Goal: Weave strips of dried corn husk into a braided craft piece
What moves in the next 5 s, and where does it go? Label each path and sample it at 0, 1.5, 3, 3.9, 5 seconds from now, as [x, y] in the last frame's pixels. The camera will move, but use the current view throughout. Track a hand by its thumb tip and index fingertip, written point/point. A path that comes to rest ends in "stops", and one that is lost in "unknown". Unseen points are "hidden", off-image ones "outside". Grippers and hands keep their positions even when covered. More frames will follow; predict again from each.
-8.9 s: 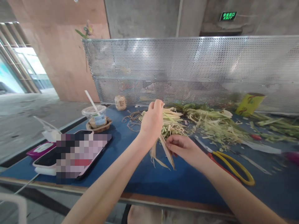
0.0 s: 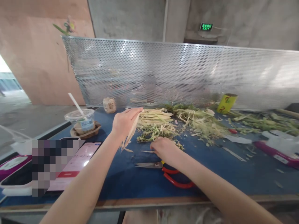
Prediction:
pale dried corn husk strip: [132, 129] [145, 126] [143, 129] [134, 149] [127, 133]
left hand: [138, 113]/[143, 110] [139, 109]/[140, 107] [126, 104]/[140, 113] [161, 143]/[158, 150] [134, 117]/[132, 124]
right hand: [157, 152]/[152, 153] [149, 140]/[144, 142] [165, 128]/[159, 131] [161, 140]/[161, 145] [147, 140]/[148, 141]

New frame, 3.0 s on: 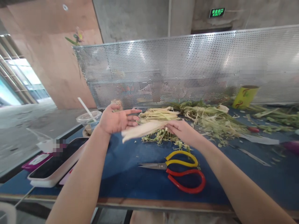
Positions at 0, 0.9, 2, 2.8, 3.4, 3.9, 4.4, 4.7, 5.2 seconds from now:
pale dried corn husk strip: [146, 129] [136, 148] [130, 133] [131, 130] [128, 130] [136, 128] [119, 113] [136, 123] [137, 124]
left hand: [127, 104]/[141, 112] [163, 143]/[160, 151] [137, 116]/[134, 124] [136, 115]/[134, 123] [138, 126]/[133, 126] [137, 130]/[138, 128] [121, 120]/[121, 119] [135, 129]/[135, 128] [142, 130]/[136, 132]
right hand: [168, 127]/[162, 131] [164, 140]/[165, 145] [151, 139]/[152, 141] [162, 125]/[161, 126] [169, 157]/[173, 155] [181, 164]/[176, 162] [181, 163]/[176, 155] [181, 165]/[177, 151] [183, 163]/[179, 160]

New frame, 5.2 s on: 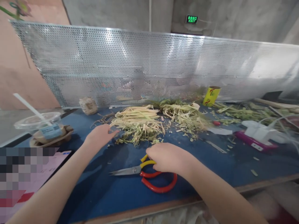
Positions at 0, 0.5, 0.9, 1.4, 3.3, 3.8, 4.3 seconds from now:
pale dried corn husk strip: [110, 126] [109, 127] [108, 128] [94, 114] [70, 131] [71, 133] [72, 134]
scissors with red and yellow handles: [145, 170] [145, 170] [145, 170] [145, 170] [120, 134] [119, 133] [120, 131]
loose brown twine: [107, 120] [107, 121] [107, 122] [109, 128] [105, 131] stops
right hand: [157, 164]/[154, 161] [157, 164]/[153, 155] [161, 162]/[156, 162] [157, 162]/[150, 159] [114, 124]/[110, 148] [113, 122]/[108, 142] [114, 121]/[110, 142]

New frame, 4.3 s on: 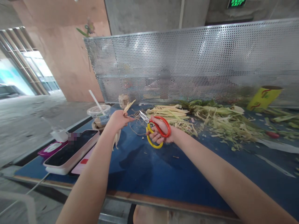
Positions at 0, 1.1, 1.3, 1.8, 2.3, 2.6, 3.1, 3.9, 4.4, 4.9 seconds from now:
pale dried corn husk strip: [121, 121] [119, 119] [118, 118] [141, 126] [155, 127] [169, 131] [176, 130] [177, 135] [178, 133] [175, 132]
scissors with red and yellow handles: [153, 126] [149, 121] [148, 124] [170, 153] stops
right hand: [151, 115]/[148, 133] [145, 112]/[147, 129] [141, 122]/[150, 130] [165, 137]/[166, 133] [179, 122]/[176, 122] [182, 121]/[179, 119] [185, 122]/[184, 117] [184, 122]/[186, 119] [187, 120]/[186, 118] [184, 123]/[182, 120]

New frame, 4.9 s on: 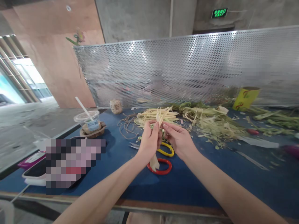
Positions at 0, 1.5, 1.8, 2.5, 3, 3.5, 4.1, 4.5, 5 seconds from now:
pale dried corn husk strip: [157, 135] [158, 138] [159, 137] [162, 133] [162, 133] [161, 134] [162, 133] [163, 132] [164, 131]
left hand: [159, 122]/[158, 125] [161, 127]/[158, 131] [163, 128]/[160, 131] [164, 131]/[163, 135] [162, 132]/[164, 134] [164, 130]/[163, 133] [163, 132]/[164, 133] [162, 132]/[163, 133] [164, 130]/[163, 134]
right hand: [165, 126]/[163, 123] [164, 131]/[165, 132] [163, 126]/[171, 121] [168, 126]/[174, 122] [166, 130]/[165, 121] [166, 128]/[170, 118] [167, 129]/[169, 116] [167, 130]/[171, 117] [169, 130]/[164, 121]

